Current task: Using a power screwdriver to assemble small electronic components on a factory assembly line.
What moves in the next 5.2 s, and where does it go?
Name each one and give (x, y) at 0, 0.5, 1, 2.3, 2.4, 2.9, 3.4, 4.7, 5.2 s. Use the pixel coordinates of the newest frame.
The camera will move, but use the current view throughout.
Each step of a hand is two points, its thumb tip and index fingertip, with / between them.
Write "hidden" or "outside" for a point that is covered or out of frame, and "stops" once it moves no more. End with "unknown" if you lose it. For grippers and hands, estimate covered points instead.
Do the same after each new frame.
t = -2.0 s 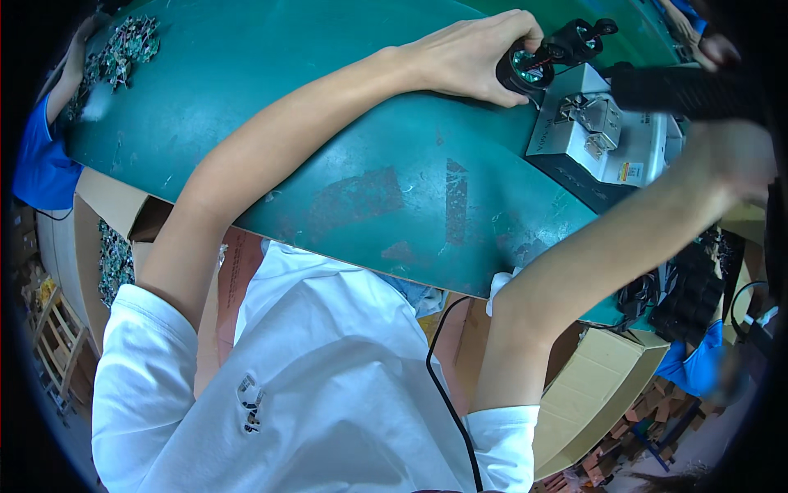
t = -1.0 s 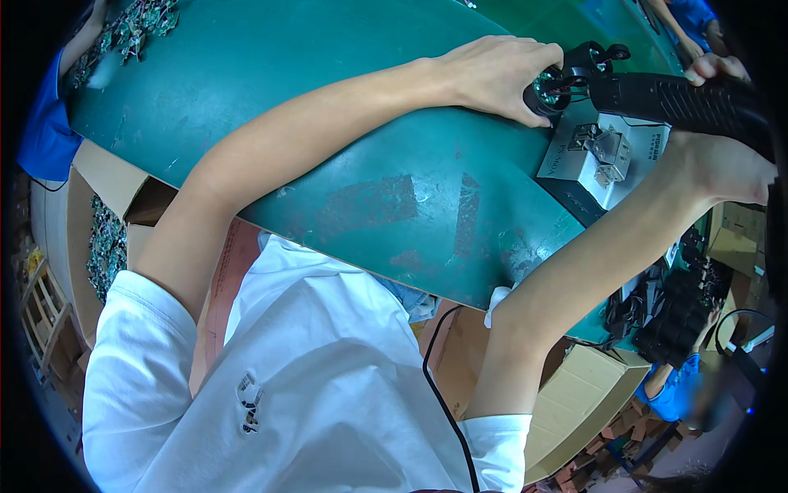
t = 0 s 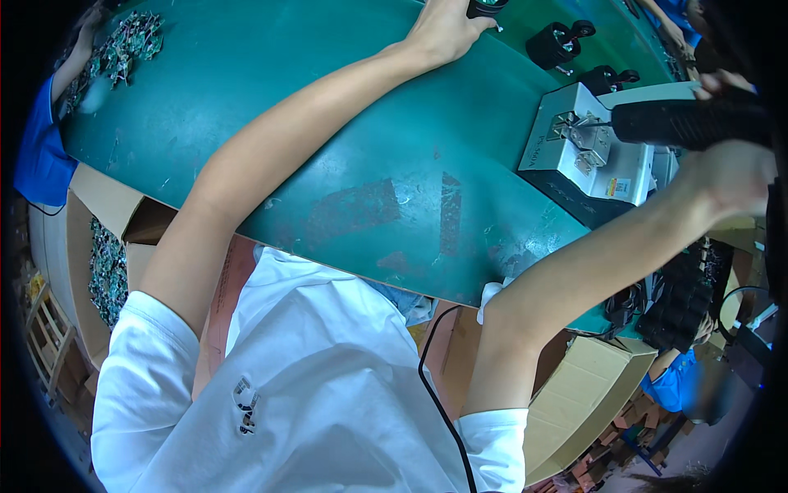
black electric screwdriver: (689, 124) (704, 130) (720, 140) (741, 175) (726, 154) (679, 104) (679, 111) (667, 94) (655, 80)
black cylindrical lamp housing: (486, 5) outside stops
black cylindrical lamp housing: (552, 46) (552, 46) (552, 46) (510, 87) (516, 98) (518, 103) (520, 105) (524, 95) (524, 96)
left hand: (501, 24)/outside (512, 29)/outside (499, 17)/outside (502, 119)/(525, 73) (510, 130)/(530, 79) (511, 123)/(537, 89) (513, 126)/(539, 88) (513, 114)/(525, 71) (513, 115)/(521, 74)

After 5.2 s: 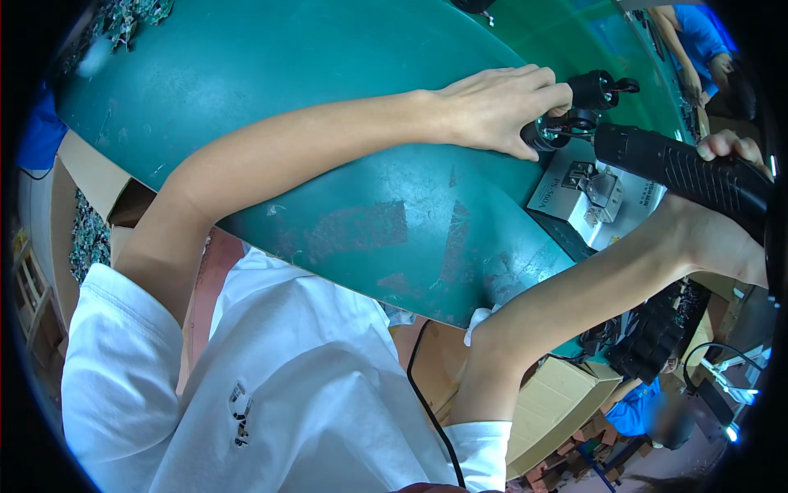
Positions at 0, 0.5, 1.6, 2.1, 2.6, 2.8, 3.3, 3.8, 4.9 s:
black electric screwdriver: (683, 168) (678, 150) (730, 261) (720, 199) (710, 185) (708, 178) (715, 174) (716, 214) (692, 166)
black cylindrical lamp housing: (545, 131) (545, 129) (502, 6) stops
black cylindrical lamp housing: (591, 91) (591, 91) (574, 71) (537, 124) (542, 132) stops
left hand: (532, 150)/(550, 112) (537, 150)/(552, 104) (579, 97)/(582, 55) (538, 149)/(552, 109) (540, 152)/(553, 111) (539, 153)/(555, 112) (540, 158)/(557, 116) (531, 153)/(558, 114) (525, 152)/(559, 119)

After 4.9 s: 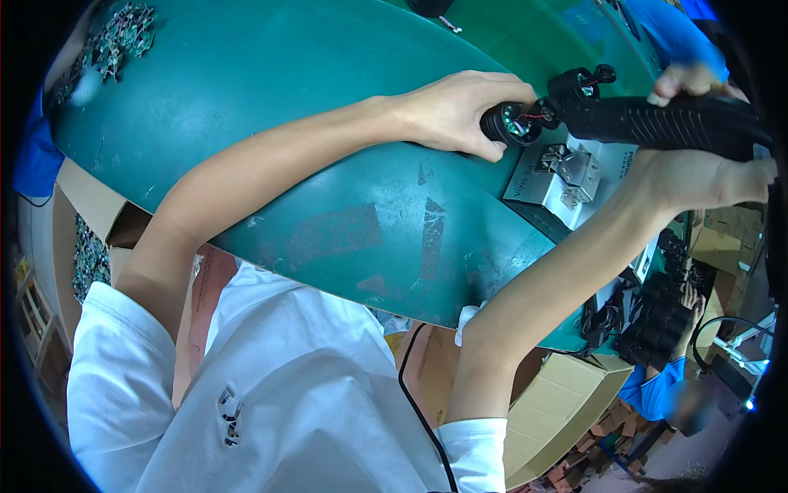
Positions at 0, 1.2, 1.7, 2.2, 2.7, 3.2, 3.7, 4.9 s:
black electric screwdriver: (665, 124) (716, 213) (685, 147) (672, 132) (670, 131) (730, 279) (720, 276) (667, 121)
black cylindrical lamp housing: (510, 123) (485, 10) stops
black cylindrical lamp housing: (573, 89) (565, 76) (516, 122) (521, 129) (522, 128) (517, 129) (514, 127) (520, 124)
left hand: (495, 145)/(527, 107) (567, 104)/(568, 63) (516, 147)/(526, 97) (516, 147)/(529, 101) (517, 147)/(530, 101) (510, 146)/(526, 106) (506, 149)/(521, 112) (512, 141)/(518, 103)

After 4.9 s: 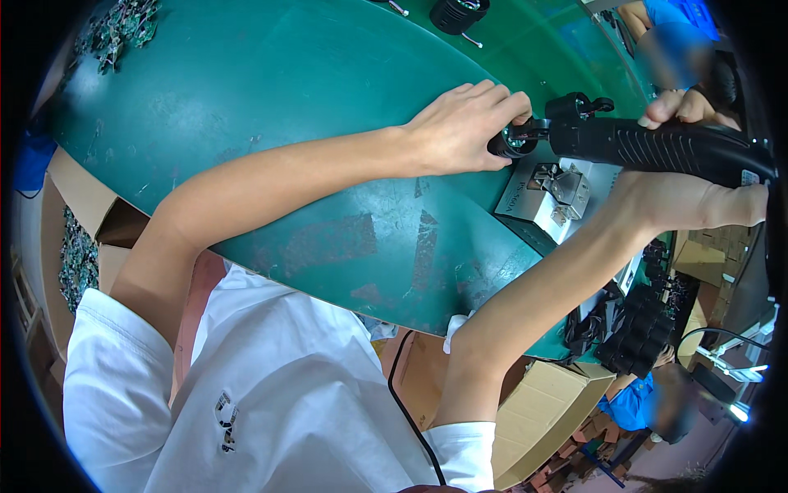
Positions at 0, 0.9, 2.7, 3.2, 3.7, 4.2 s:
black electric screwdriver: (659, 148) (677, 189) (685, 199) (689, 213) (699, 252) (745, 348)
black cylindrical lamp housing: (513, 139) (508, 140) (487, 46) (462, 24) (438, 5) (438, 5)
left hand: (506, 157)/(514, 120) (504, 162)/(521, 116) (500, 79)/(505, 33) (521, 63)/(538, 19) (512, 58)/(511, 47) (581, 127)/(586, 120)

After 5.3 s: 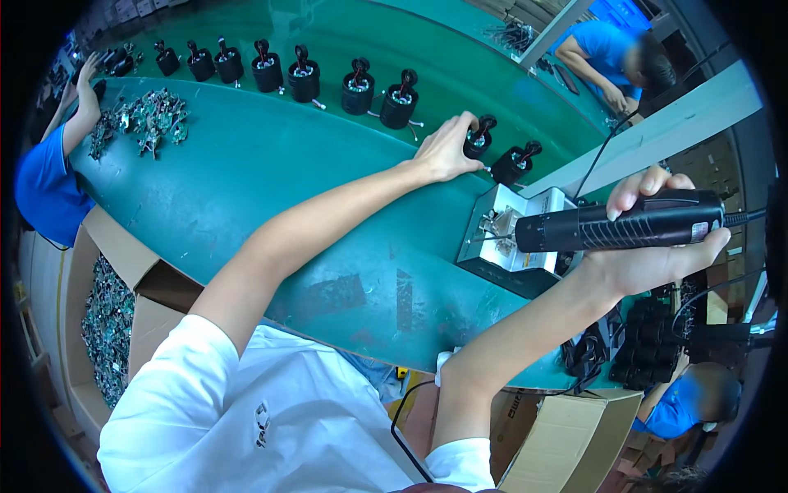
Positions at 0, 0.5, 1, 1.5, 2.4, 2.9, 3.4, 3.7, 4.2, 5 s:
black electric screwdriver: (622, 224) (617, 216) (558, 175) (556, 172) (599, 207) (567, 185) (566, 175) (559, 169) (585, 184) (610, 207)
black cylindrical lamp housing: (477, 142) (458, 199) (458, 207) (455, 206) (449, 203) (450, 208) (447, 208) (449, 207) (424, 130) (400, 138)
black cylindrical lamp housing: (512, 166) (512, 166) (512, 166) (512, 166) (512, 166) (512, 166) (512, 166) (512, 166) (512, 166) (482, 149)
left hand: (481, 168)/(471, 126) (461, 220)/(461, 186) (463, 224)/(467, 191) unknown
right hand: (724, 249)/(674, 179) (721, 264)/(665, 173) (682, 175)/(591, 116) (675, 163)/(589, 114) (701, 191)/(636, 152) (698, 161)/(617, 134) (672, 157)/(606, 122) (664, 167)/(578, 108) (685, 171)/(612, 122) (722, 243)/(651, 166)

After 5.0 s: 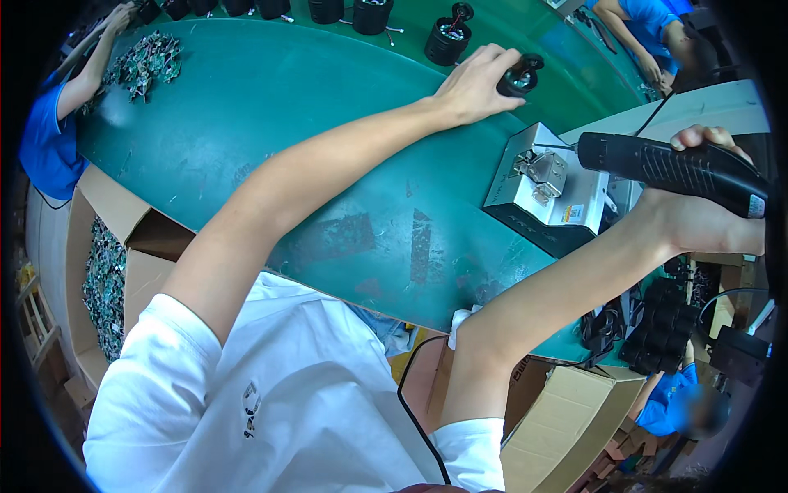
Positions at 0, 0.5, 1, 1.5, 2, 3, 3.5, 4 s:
black electric screwdriver: (671, 166) (626, 112) (613, 104) (593, 77) (639, 133) (625, 118) (625, 115) (620, 102)
black cylindrical lamp housing: (517, 81) (487, 135) (484, 135) (482, 133) (477, 127) (483, 136) stops
left hand: (516, 109)/(512, 65) (490, 158)/(497, 117) (492, 159)/(501, 117) (492, 159)/(497, 113) (486, 152)/(496, 108) (489, 158)/(508, 114) (487, 157)/(507, 113) (488, 155)/(501, 114)

